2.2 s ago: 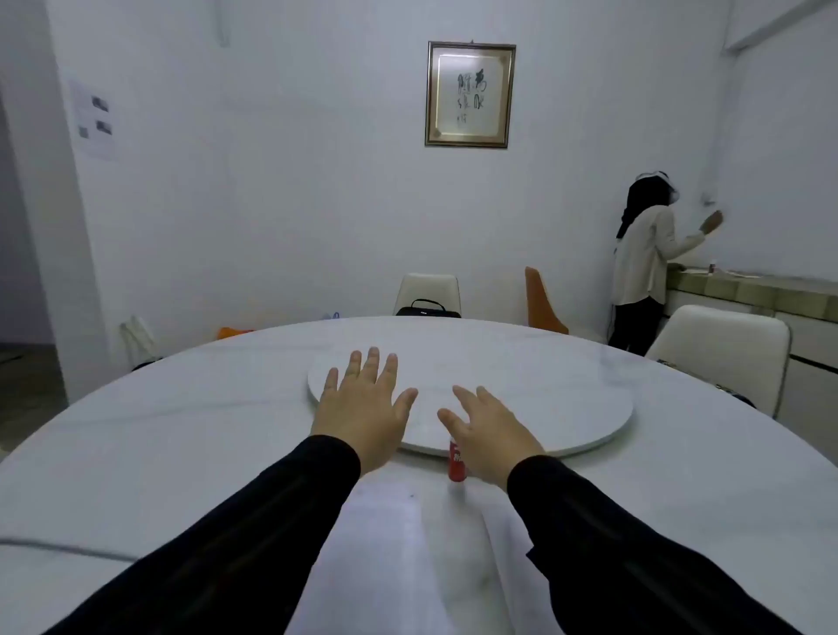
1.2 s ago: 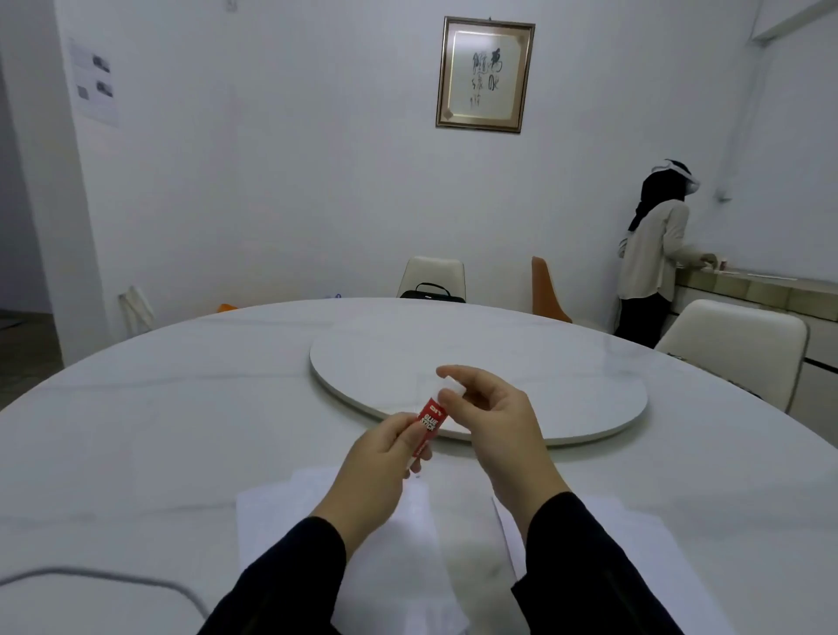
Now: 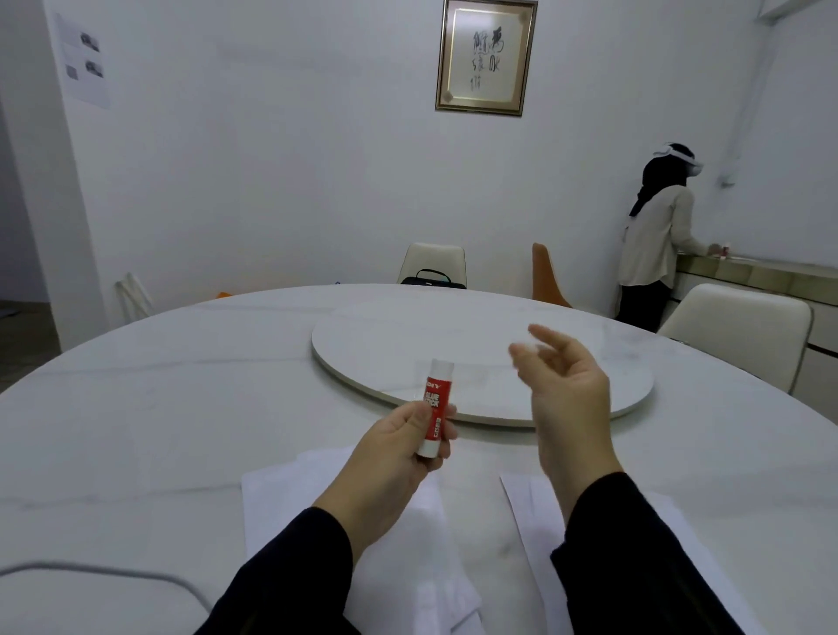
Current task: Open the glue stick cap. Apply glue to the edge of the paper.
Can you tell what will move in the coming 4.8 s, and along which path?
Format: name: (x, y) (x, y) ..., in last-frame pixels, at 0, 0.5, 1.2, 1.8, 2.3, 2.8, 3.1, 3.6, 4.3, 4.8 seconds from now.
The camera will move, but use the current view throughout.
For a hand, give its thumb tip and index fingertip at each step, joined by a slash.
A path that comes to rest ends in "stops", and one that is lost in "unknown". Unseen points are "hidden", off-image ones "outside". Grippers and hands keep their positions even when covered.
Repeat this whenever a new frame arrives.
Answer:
red and white glue stick: (436, 408) (429, 396) (418, 383) (415, 382) (423, 373) (432, 404) (389, 436) (381, 431) (412, 421) (405, 405)
small white glue cap: (534, 351) (471, 444) hidden hidden hidden (472, 458) stops
left hand: (430, 403)/(458, 413) (428, 393)/(447, 395) (426, 378)/(440, 390) (420, 374)/(431, 382) (425, 371)/(443, 385) (432, 397)/(455, 412) (392, 442)/(420, 450) (369, 434)/(410, 432) (402, 420)/(439, 426) (398, 399)/(436, 407)
right hand: (516, 341)/(530, 326) (460, 450)/(477, 422) (448, 396)/(407, 425) (406, 404)/(413, 426) (445, 386)/(396, 417) (438, 435)/(383, 459) (384, 486)/(380, 487) (375, 501)/(376, 494) (439, 448)/(373, 490) (436, 449)/(377, 459)

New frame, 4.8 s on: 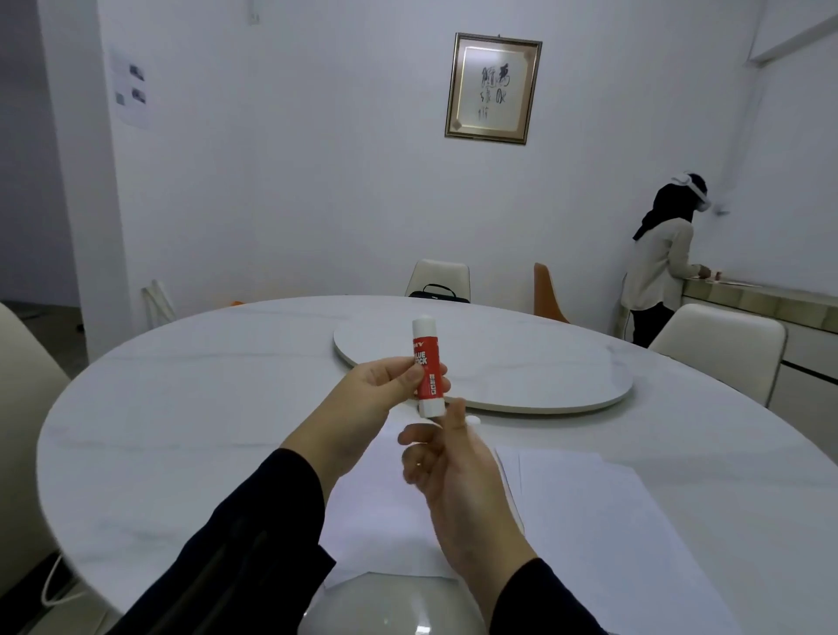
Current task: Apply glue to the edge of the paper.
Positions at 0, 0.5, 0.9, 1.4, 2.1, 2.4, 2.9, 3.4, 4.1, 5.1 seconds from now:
red and white glue stick: (428, 368) (424, 380) (514, 364) (512, 375) (441, 417) (449, 405) (445, 422) (460, 466) (543, 445) (489, 458)
white paper sheet: (380, 504) (380, 504) (380, 504) (406, 489) (411, 498) (411, 498) (411, 498) (411, 498) (380, 496) (383, 503)
left hand: (425, 361)/(449, 371) (427, 379)/(445, 384) (410, 409)/(399, 385) (436, 480)/(418, 445) (417, 466)/(414, 432) (417, 467)/(414, 432) (418, 467)/(415, 432) (418, 467)/(415, 432) (425, 469)/(430, 443) (455, 499)/(459, 455)
right hand: (449, 395)/(406, 409) (441, 401)/(412, 414) (525, 381)/(503, 381) (542, 360)/(524, 372) (437, 409)/(437, 416) (442, 399)/(442, 404) (439, 417)/(438, 419) (451, 457)/(458, 464) (548, 426)/(545, 437) (484, 454)/(485, 457)

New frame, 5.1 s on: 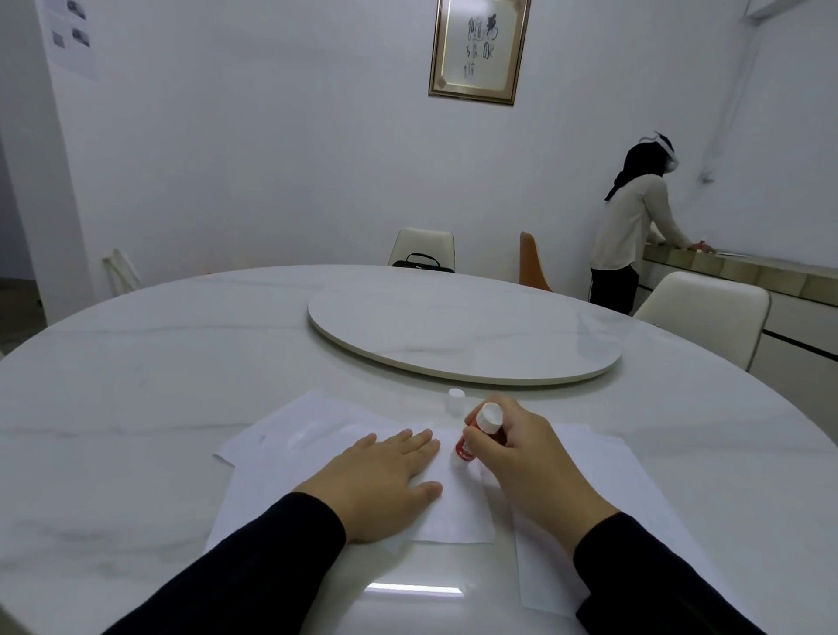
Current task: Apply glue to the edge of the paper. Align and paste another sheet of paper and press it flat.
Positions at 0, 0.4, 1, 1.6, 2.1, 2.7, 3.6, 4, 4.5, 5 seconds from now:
red and white glue stick: (477, 435) (526, 454) (518, 419) (459, 434) (482, 523) (513, 431) (491, 470) (552, 464) (513, 365) (503, 373)
white paper sheet: (360, 484) (363, 481) (387, 493) (388, 506) (388, 506) (385, 492) (375, 484) stops
white paper sheet: hidden hidden hidden (389, 610) (389, 610) (439, 586) (442, 560) stops
left hand: (439, 479)/(444, 431) (440, 473)/(435, 427) (435, 463)/(423, 438) (424, 452)/(430, 417) (428, 480)/(425, 421) (426, 472)/(414, 433) (440, 478)/(439, 431) (433, 471)/(431, 427) (432, 455)/(423, 411) (436, 456)/(427, 415)
right hand: (471, 431)/(472, 434) (519, 433)/(524, 448) (511, 406)/(510, 413) (455, 433)/(455, 433) (475, 515)/(460, 516) (503, 426)/(501, 422) (480, 470)/(479, 471) (541, 474)/(535, 461) (497, 380)/(514, 353) (518, 421)/(533, 394)

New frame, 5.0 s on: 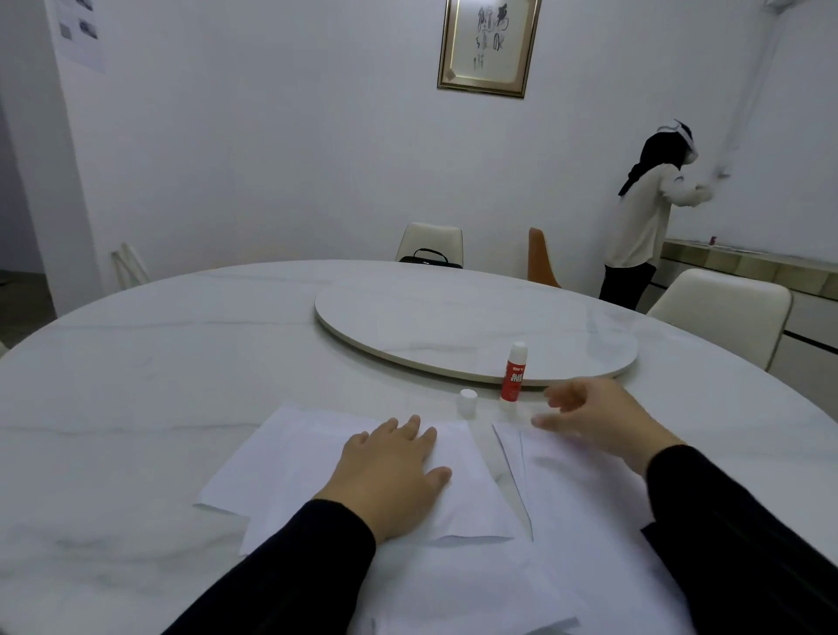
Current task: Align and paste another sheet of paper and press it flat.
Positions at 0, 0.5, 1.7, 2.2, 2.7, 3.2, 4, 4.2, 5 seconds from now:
white paper sheet: (605, 513) (642, 523) (423, 390) (387, 440) (386, 459) (386, 468) (386, 475) (382, 477) (389, 479)
left hand: (444, 460)/(434, 417) (446, 439)/(435, 404) (335, 400)/(336, 400) (291, 452)/(283, 452) (283, 482)/(270, 472) (283, 485)/(287, 452) (291, 475)/(299, 486) (295, 457)/(305, 470) (379, 452)/(365, 406)
right hand: (529, 424)/(545, 396) (579, 468)/(599, 441) (492, 366)/(498, 363) (462, 426)/(470, 400) (462, 445)/(470, 419) (458, 454)/(476, 438) (459, 451)/(456, 444) (460, 453)/(462, 438) (418, 457)/(432, 414)

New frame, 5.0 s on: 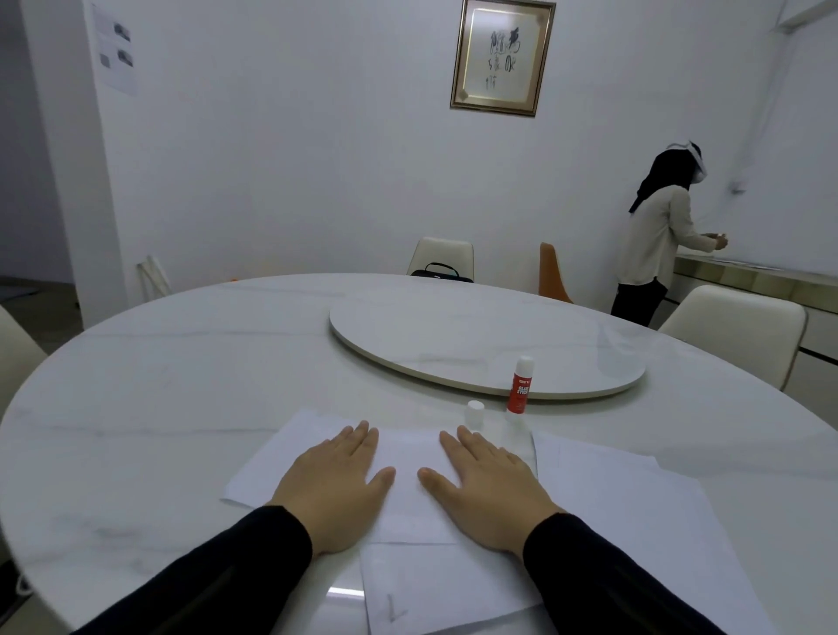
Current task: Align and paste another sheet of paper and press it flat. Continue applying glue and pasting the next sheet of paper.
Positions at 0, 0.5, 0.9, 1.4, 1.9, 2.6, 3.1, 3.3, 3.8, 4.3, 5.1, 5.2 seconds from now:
red and white glue stick: (521, 389) (521, 389) (521, 389) (521, 389) (521, 389) (521, 389) (521, 389) (521, 389) (520, 382) (490, 381) (474, 433) (478, 455)
white paper sheet: hidden hidden hidden (412, 467) (426, 460) (667, 328) (574, 378) stops
white paper sheet: (399, 484) (404, 483) (411, 480) (412, 464) (426, 458) (667, 325) (574, 375) stops
white paper sheet: (445, 576) (445, 576) (445, 576) (445, 576) (445, 576) (445, 576) (426, 491) (412, 488) stops
left hand: (390, 459)/(377, 415) (377, 459)/(362, 415) (377, 456)/(355, 412) (332, 407)/(311, 386) (336, 420)/(333, 413) (385, 461)/(385, 439) (381, 453)/(377, 420) (366, 442)/(374, 417) (362, 443)/(372, 422) (434, 421)/(432, 390) (434, 449)/(435, 416) (433, 449)/(435, 417)
right hand: (427, 465)/(440, 425) (439, 458)/(457, 420) (446, 465)/(465, 400) (479, 409)/(486, 432) (504, 419)/(497, 424) (709, 397)/(735, 381) (600, 403)/(615, 408) (561, 405)/(593, 392) (516, 391)/(527, 389) (483, 357)/(486, 363) (468, 420)/(477, 427) (471, 439)/(481, 446)

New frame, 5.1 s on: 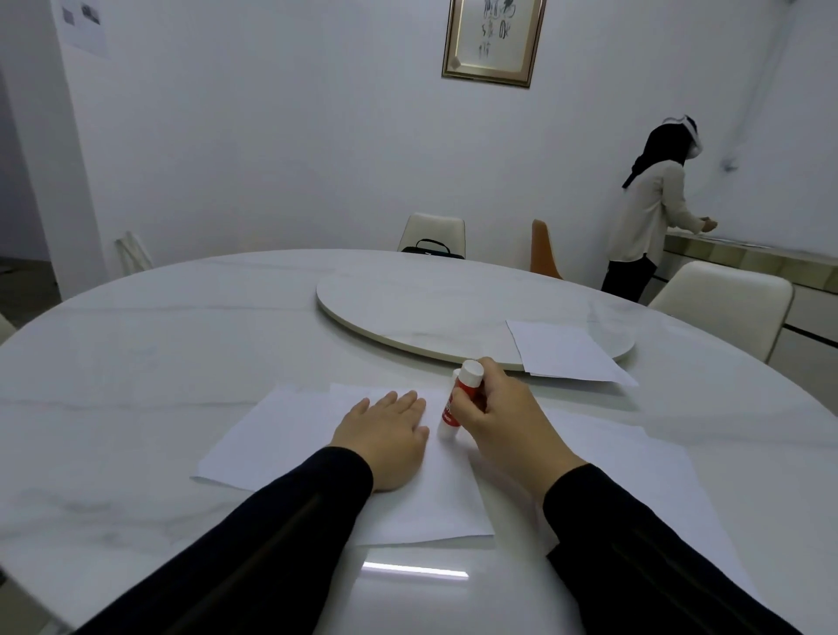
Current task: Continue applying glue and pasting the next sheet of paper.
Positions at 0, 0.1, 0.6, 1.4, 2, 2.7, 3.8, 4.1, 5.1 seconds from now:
red and white glue stick: (461, 399) (465, 421) (559, 475) (500, 395) (511, 477) (558, 405) (527, 523) (567, 608) (502, 418)
white paper sheet: (403, 465) (403, 465) (394, 452) (359, 461) (356, 460) (395, 499) (407, 498) (407, 498) (372, 469)
left hand: (422, 420)/(424, 388) (421, 420)/(423, 389) (401, 423)/(413, 390) (436, 450)/(445, 406) (438, 454)/(443, 411) (453, 451)/(438, 431) (439, 440)/(444, 406) (436, 438)/(434, 403) (447, 452)/(457, 416)
right hand: (456, 391)/(466, 397) (458, 409)/(468, 416) (530, 431)/(525, 451) (486, 381)/(489, 385) (487, 466)/(484, 460) (525, 404)/(525, 404) (479, 489)/(480, 484) (508, 545)/(489, 525) (486, 419)/(482, 412)

